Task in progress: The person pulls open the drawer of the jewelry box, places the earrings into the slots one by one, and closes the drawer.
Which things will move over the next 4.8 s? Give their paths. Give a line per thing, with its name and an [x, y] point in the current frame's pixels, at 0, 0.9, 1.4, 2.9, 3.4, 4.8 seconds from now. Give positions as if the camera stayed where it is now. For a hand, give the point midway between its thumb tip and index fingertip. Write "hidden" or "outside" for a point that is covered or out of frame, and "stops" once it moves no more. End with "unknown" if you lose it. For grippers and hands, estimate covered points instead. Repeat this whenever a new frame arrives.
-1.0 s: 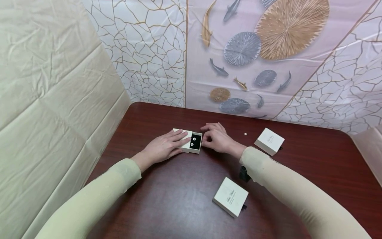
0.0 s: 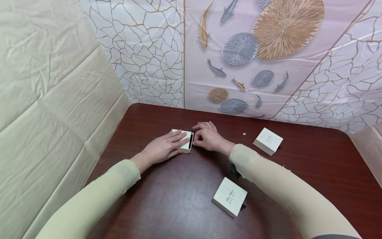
cream drawer jewelry box: [229, 197] [229, 197] [229, 197] [229, 197] [231, 196] [229, 185]
left hand: [189, 145] [189, 145] [189, 145] [214, 172] [228, 194] [233, 196]
right hand: [200, 143] [198, 143] [199, 143] [239, 157] [247, 167] [254, 179]

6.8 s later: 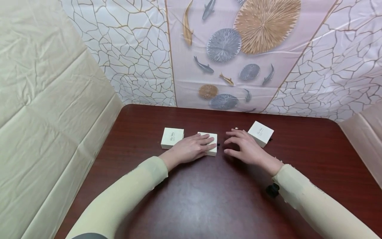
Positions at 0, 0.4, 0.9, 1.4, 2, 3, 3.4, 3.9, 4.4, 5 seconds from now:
right hand: [229, 147] [224, 143] [221, 142] [222, 143] [226, 143] [235, 144] [241, 137] [243, 136] [240, 139] [238, 139]

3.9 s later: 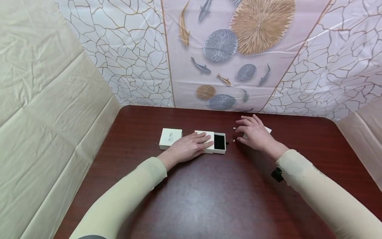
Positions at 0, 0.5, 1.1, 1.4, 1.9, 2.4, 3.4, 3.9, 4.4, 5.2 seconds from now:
small stud earring: [234, 141] [234, 141] hidden hidden hidden [229, 136] [219, 137] stops
right hand: [240, 135] [238, 139] [236, 139] [236, 139] [236, 138] [233, 136] [223, 136] stops

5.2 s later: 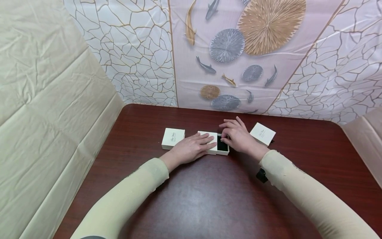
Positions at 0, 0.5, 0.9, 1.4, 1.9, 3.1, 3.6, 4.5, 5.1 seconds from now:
small stud earring: hidden hidden hidden hidden [238, 130] [236, 131] [236, 137] [238, 147] [238, 149]
right hand: [226, 139] [226, 138] [229, 137] [239, 130] [243, 129] [241, 131] [242, 136] [244, 146] [244, 146]

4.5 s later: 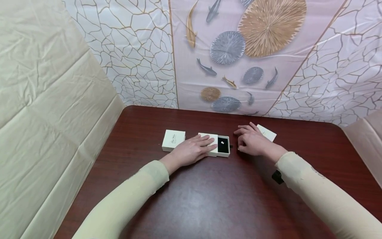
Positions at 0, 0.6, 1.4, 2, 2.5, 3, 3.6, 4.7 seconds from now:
small stud earring: [238, 149] [238, 150] [237, 149] [238, 148] [238, 148] [237, 148] [238, 148] [230, 144]
right hand: [244, 148] [245, 147] [242, 147] [246, 145] [245, 145] [243, 148] [243, 147] [234, 143]

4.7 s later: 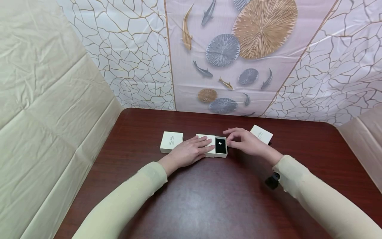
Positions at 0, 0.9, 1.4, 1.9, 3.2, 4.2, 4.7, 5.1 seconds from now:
small stud earring: [227, 144] [221, 148] [221, 148] [221, 148] [220, 148] [220, 148] [218, 148] [216, 148]

